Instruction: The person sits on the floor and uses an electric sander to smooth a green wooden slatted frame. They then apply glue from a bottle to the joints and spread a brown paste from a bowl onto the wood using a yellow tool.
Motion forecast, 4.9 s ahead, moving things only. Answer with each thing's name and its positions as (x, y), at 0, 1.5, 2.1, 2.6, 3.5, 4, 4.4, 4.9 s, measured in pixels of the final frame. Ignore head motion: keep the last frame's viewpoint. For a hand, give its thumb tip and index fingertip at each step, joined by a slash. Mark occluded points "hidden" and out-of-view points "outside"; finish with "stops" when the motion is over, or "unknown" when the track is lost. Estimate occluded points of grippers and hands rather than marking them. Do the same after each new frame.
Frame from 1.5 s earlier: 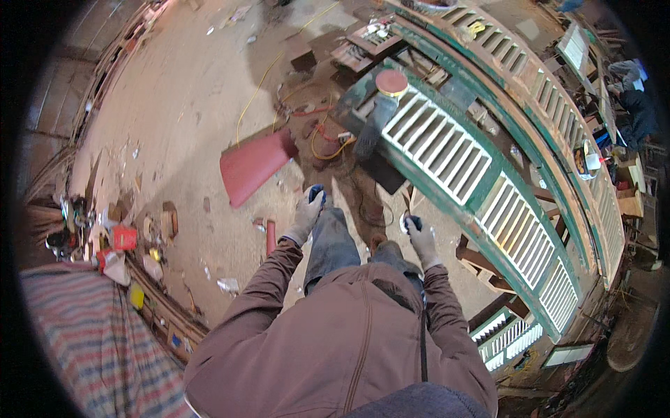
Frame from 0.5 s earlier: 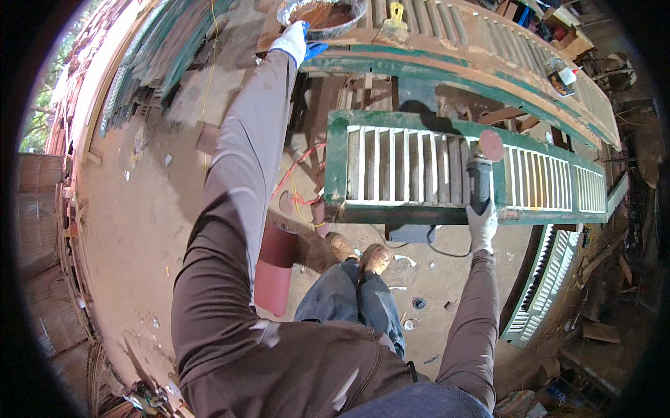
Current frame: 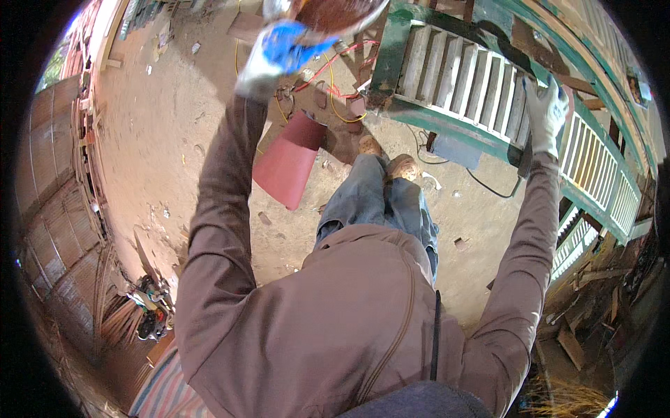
electric sander with round red disc: (538, 123) (535, 137) (535, 137) hidden hidden hidden hidden hidden
metal bowl of brown paste: (329, 13) (322, 57) (386, 98) (355, 78) (459, 32) stops
yellow-handled putty knife: hidden (484, 70) (366, 126) (347, 148) (332, 96) (343, 123) (332, 119) (342, 124)
left hand: (311, 49)/(312, 38) (284, 84)/(293, 68) (330, 118)/(339, 101) (305, 71)/(318, 66) (437, 42)/(454, 45) stops
right hand: (522, 78)/(549, 73) (456, 56)/(466, 46) (374, 127)/(395, 109) (349, 125)/(368, 125) (339, 102)/(360, 106) (353, 115)/(365, 120) (343, 112)/(361, 118) (350, 115)/(365, 121)

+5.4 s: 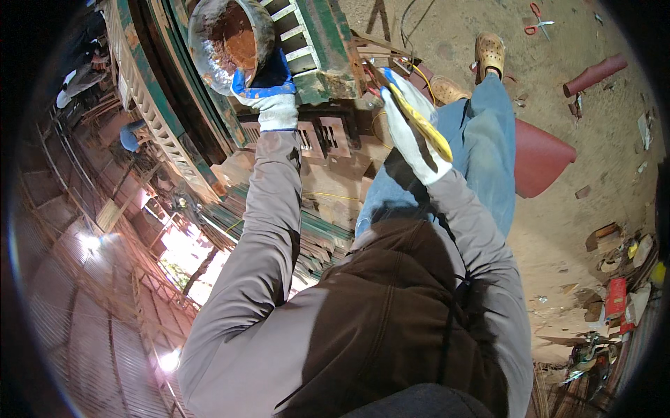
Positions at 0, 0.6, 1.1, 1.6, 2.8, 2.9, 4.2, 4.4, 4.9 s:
yellow-handled putty knife: (404, 108) (396, 120) (389, 131) (407, 117) (385, 132) (393, 137) (374, 132) (373, 127) (403, 126)
right hand: (383, 100)/(383, 77) (382, 115)/(374, 89) (377, 116)/(370, 92) (385, 112)/(381, 90) (376, 123)/(371, 95) (378, 132)/(373, 101) (376, 112)/(366, 87) (375, 108)/(367, 85) (392, 114)/(391, 85)

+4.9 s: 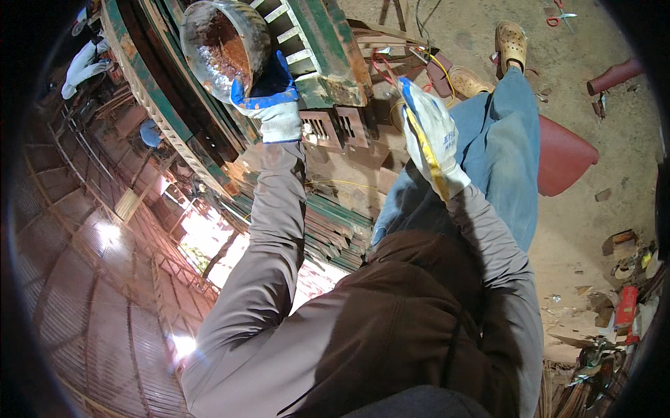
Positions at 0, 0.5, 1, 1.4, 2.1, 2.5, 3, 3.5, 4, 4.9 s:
metal bowl of brown paste: (225, 50) (225, 51) (238, 56) (301, 58) (265, 65) (235, 61) stops
yellow-handled putty knife: (416, 131) (421, 148) (450, 155) (332, 37) (485, 128) (413, 139) (413, 142) (430, 121) (402, 153) (389, 145)
left hand: (235, 78)/(239, 53) (232, 78)/(239, 49) (262, 92)/(256, 75) (334, 126)/(269, 101) (266, 112)/(273, 97) (240, 86)/(243, 58) stops
right hand: (404, 117)/(401, 87) (401, 137)/(398, 110) (422, 132)/(423, 107) (320, 68)/(338, 66) (438, 147)/(433, 112) (398, 131)/(398, 103) (390, 135)/(395, 106) (413, 129)/(400, 106) (388, 141)/(383, 114) (386, 124)/(387, 97)

